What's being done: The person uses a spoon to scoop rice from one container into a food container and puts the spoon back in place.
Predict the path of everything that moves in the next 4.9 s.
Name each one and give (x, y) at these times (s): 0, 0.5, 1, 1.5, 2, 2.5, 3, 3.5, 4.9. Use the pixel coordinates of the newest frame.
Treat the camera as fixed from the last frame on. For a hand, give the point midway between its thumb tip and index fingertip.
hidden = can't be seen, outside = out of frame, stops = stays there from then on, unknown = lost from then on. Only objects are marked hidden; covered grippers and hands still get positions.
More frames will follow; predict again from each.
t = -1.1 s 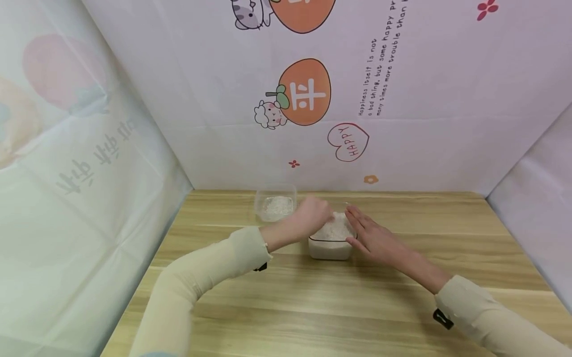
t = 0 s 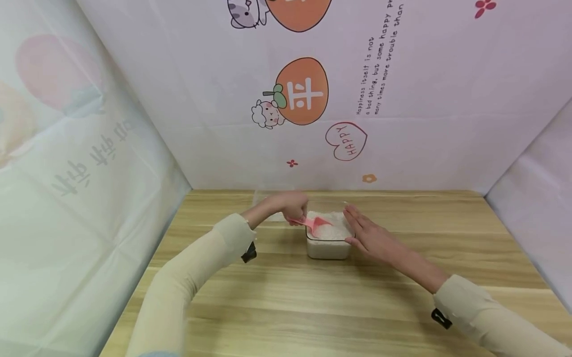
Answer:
pink plastic scoop: (315, 224) (312, 224) (312, 220) (309, 216) (304, 211) (294, 210) (282, 207) (274, 206) (261, 201)
left hand: (306, 221) (301, 225) (299, 224) (297, 221) (290, 219) (279, 219) (270, 217) (262, 214) (251, 211)

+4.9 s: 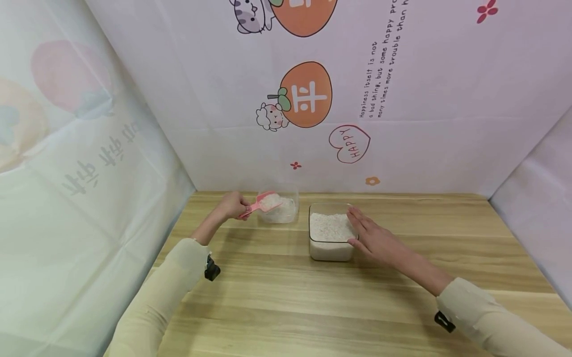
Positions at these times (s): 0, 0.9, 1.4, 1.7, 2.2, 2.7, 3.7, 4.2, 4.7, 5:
left hand: (255, 212) (255, 212) (254, 211) (254, 210) (253, 210) (252, 209) (244, 208) (246, 207) stops

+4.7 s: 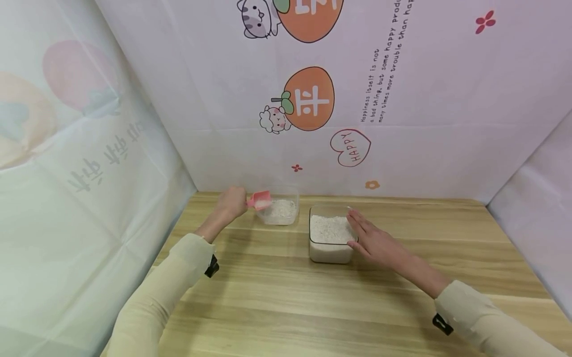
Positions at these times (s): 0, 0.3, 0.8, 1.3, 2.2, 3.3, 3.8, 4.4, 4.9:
pink plastic scoop: (260, 200) (260, 201) (261, 199) (260, 199) (263, 198) (279, 200) (288, 200) (297, 200) (305, 204)
left hand: (248, 204) (249, 204) (250, 202) (251, 201) (253, 201) (267, 204) (272, 203) (276, 205) (282, 207)

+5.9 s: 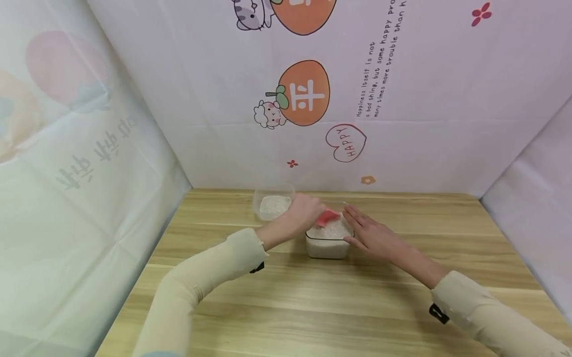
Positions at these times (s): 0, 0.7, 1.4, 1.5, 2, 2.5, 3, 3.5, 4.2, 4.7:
pink plastic scoop: (327, 216) (323, 222) (326, 223) (327, 223) (321, 223) (317, 221) (315, 218) (313, 215) (307, 210) (297, 207)
left hand: (320, 213) (319, 212) (323, 215) (321, 214) (309, 216) (304, 218) (299, 218) (297, 218) (292, 214) (282, 213)

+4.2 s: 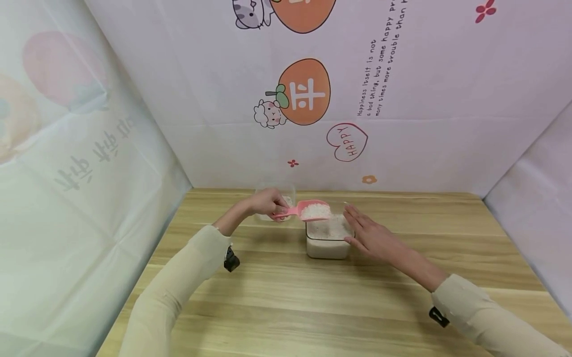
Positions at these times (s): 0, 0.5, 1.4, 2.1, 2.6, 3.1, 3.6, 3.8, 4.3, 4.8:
pink plastic scoop: (307, 210) (297, 207) (281, 202) (268, 197) (264, 195) stops
left hand: (292, 214) (282, 213) (267, 211) (256, 207) (255, 203) stops

